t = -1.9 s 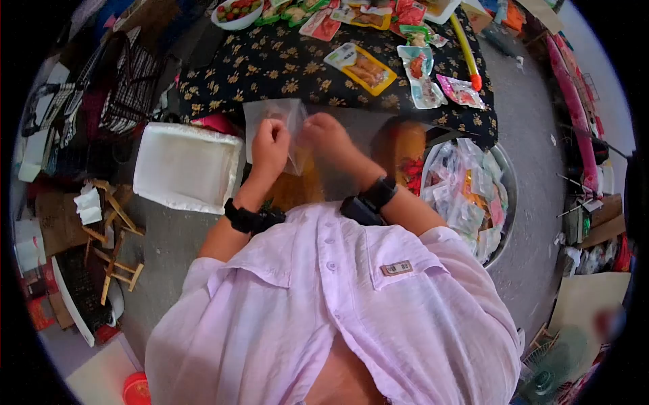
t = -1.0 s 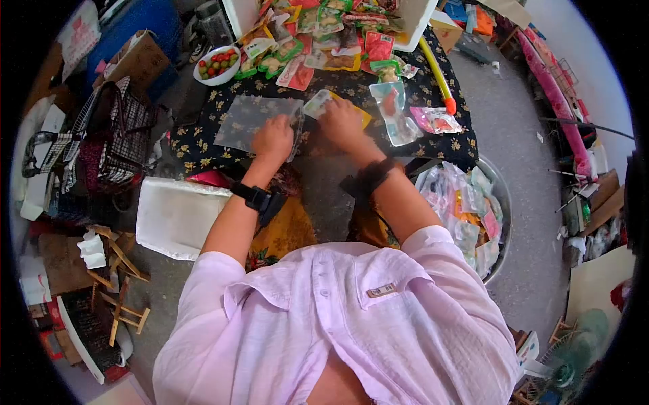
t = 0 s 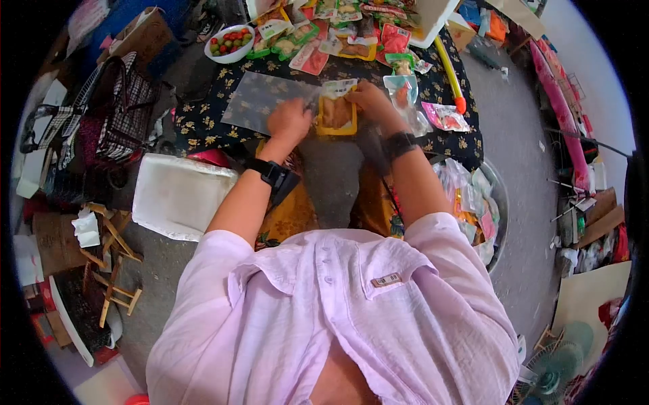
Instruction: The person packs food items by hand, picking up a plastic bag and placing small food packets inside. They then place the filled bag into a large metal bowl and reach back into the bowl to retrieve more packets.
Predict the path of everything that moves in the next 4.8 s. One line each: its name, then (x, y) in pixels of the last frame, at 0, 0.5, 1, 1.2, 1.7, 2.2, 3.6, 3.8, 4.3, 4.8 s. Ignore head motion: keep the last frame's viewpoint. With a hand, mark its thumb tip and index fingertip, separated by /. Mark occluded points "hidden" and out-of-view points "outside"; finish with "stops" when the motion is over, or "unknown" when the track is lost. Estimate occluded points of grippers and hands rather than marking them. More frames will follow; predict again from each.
clear plastic bag: (268, 103) (273, 105) (269, 110) (273, 107) (289, 89) (287, 94) (286, 91) (286, 96) stops
yellow food packet: (337, 106) (347, 101) (332, 103) (319, 106) (319, 90) (296, 91) stops
yellow food packet: (350, 48) (350, 48) (350, 48) (350, 48) (350, 48) (350, 48) (340, 66) (335, 76) (351, 156) (370, 129)
left hand: (308, 111)/(300, 103) (310, 112)/(307, 106) (314, 112)/(312, 104) (314, 109)/(313, 100) (310, 106)/(309, 104) (316, 113)/(315, 106) (326, 118)/(314, 109) (340, 103)/(342, 100) (350, 171)/(356, 161) (322, 119)/(308, 109)
right hand: (349, 100)/(349, 94) (355, 104)/(355, 97) (355, 113)/(353, 105) (343, 122)/(342, 119) (330, 104)/(327, 103) (321, 103)/(320, 104) (352, 86)/(357, 85) (348, 105)/(350, 100) (392, 135)/(384, 126) (396, 135)/(392, 128)

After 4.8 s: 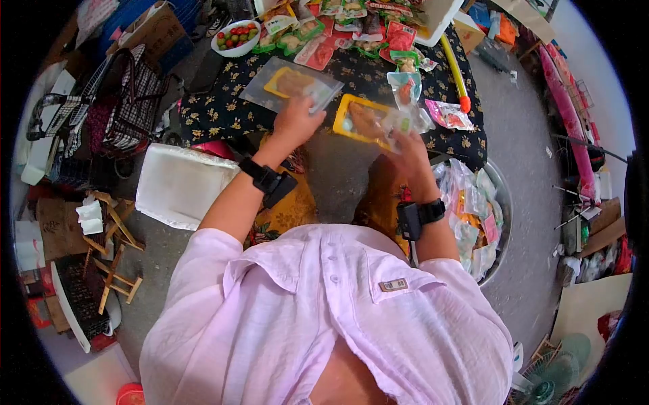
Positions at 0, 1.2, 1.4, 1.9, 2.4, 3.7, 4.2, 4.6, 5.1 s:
yellow food packet: (370, 123) (307, 104) (294, 99) (288, 98) stops
yellow food packet: (279, 18) (279, 18) (279, 18) (279, 18) (279, 18) (279, 16) (337, 49) (349, 134) (348, 132)
left hand: (322, 113)/(309, 102) (318, 118)/(314, 116) (321, 119)/(318, 117) (328, 119)/(319, 99) (330, 125)/(321, 106) (326, 127)/(317, 108) (325, 122)/(315, 104) (332, 124)/(328, 104) (347, 126)/(351, 124)
right hand: (397, 130)/(393, 123) (340, 107)/(336, 110) (329, 108)/(326, 110) (334, 115)/(333, 107) (334, 61)/(337, 65) (302, 26)/(303, 19) (370, 43)/(358, 41) (359, 115)/(352, 106) (401, 137)/(392, 125)

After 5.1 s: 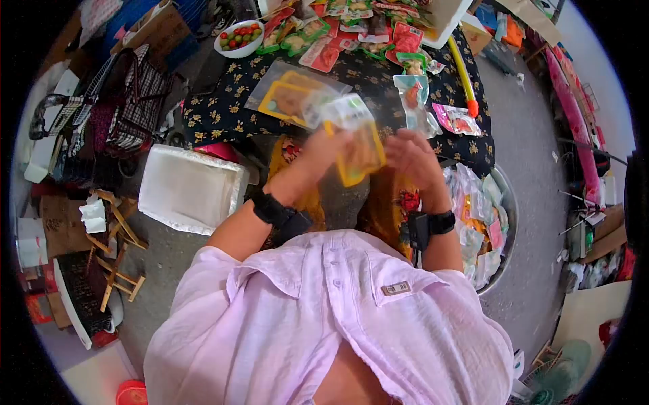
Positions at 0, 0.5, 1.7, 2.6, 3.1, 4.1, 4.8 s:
clear plastic bag: (296, 95) (296, 95) (299, 94) (306, 97) (308, 102) (359, 187) (475, 226)
yellow food packet: (352, 139) (366, 137) (354, 122) (314, 98) (316, 102) hidden hidden
left hand: (352, 131)/(356, 130) (357, 132)/(360, 120) (328, 113)/(324, 109) (337, 124)/(335, 119) (317, 142)/(321, 130) (349, 158)/(357, 154) (298, 165)/(297, 155)
right hand: (407, 143)/(398, 131) (389, 144)/(384, 136) (372, 118)/(374, 116) (343, 110)/(339, 109) (364, 116)/(359, 106) (389, 183)/(393, 174) (491, 223)/(491, 221)

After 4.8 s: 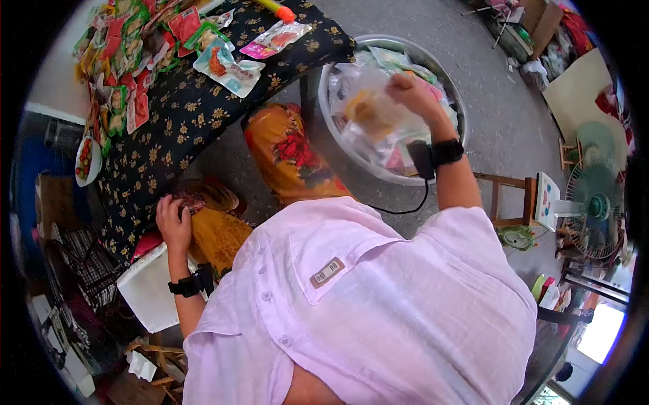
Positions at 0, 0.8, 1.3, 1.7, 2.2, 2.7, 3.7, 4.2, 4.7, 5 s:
clear plastic bag: hidden hidden hidden hidden hidden hidden (162, 222) (143, 204) (136, 176) (138, 172)
left hand: (184, 209)/(178, 202) (167, 245)/(161, 243) (183, 272)/(176, 275) (177, 278)/(177, 279) (180, 276)/(181, 277) (167, 282)/(169, 283) (184, 204)/(187, 201) (150, 209)/(150, 209) (155, 164)/(152, 165) (158, 162)/(154, 160)
right hand: (389, 92)/(389, 90) (313, 121)/(311, 117) (258, 137)/(253, 129) (253, 139)/(249, 131) (252, 141)/(247, 133) (253, 139)/(247, 133) (179, 198)/(183, 199) (164, 181)/(168, 185) (171, 130)/(172, 125) (209, 84)/(215, 80)

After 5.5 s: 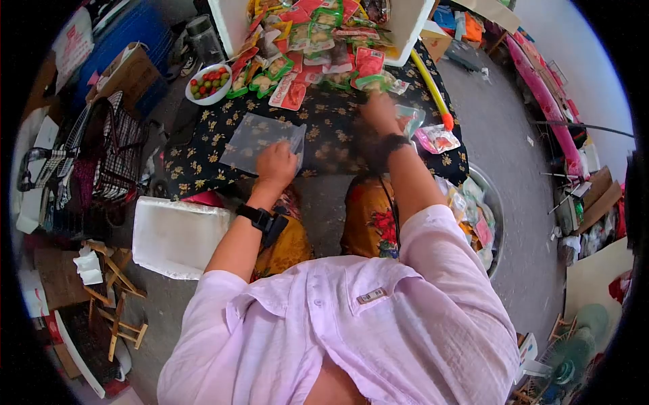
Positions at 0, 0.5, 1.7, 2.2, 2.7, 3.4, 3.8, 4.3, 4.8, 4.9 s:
clear plastic bag: (263, 145) (258, 131) (274, 140) (271, 136) stops
green food packet: (373, 85) (344, 114) (327, 152) (298, 136) (279, 132) stops
red food packet: (369, 63) (369, 63) (369, 63) (369, 63) (369, 63) (369, 63) (363, 78) (361, 77) (358, 78) (345, 85)
left hand: (290, 153)/(286, 151) (286, 138)/(282, 133) (306, 148)/(305, 145) (307, 150)/(308, 141) (300, 149)/(302, 139) (297, 153)/(295, 148) stops
right hand: (367, 105)/(374, 95) (361, 124)/(357, 113) (335, 149)/(329, 143) (317, 136)/(316, 134) (309, 135)/(307, 132) (402, 92)/(404, 86) (380, 90)/(382, 89) (362, 97)/(364, 98) (353, 95)/(352, 95) (353, 104)/(353, 104)

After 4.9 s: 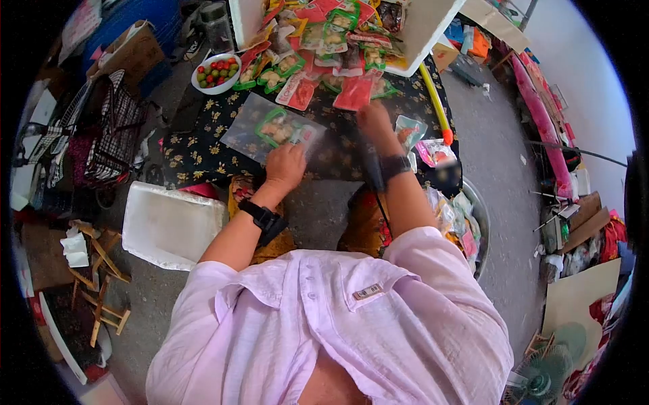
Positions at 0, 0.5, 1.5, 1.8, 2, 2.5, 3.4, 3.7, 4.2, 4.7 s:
clear plastic bag: (273, 132) (272, 131) (272, 135) (272, 136) (272, 137) (277, 139) (274, 139) (276, 139) (272, 139) (308, 193)
green food packet: (382, 88) (370, 85) (376, 131) (346, 165) (335, 171) (330, 169) (276, 158) (272, 158) (298, 185) (345, 232)
red food packet: (355, 92) (341, 117) stops
left hand: (302, 155)/(299, 148) (302, 155)/(300, 147) (294, 158)/(290, 156) (301, 154)/(295, 150) (302, 153)/(297, 149) (308, 157)/(302, 155) (302, 172)/(300, 164) (294, 181)/(297, 168) (266, 153)/(268, 145) (269, 173)/(277, 167)
right hand: (360, 111)/(360, 111) (362, 100)/(372, 86) (399, 127)/(400, 124) (376, 154)/(378, 149) (359, 156)/(360, 152) (345, 149)/(347, 143) (303, 160)/(300, 156) (329, 151)/(328, 139) (320, 137)/(320, 134) (348, 179)/(346, 166)

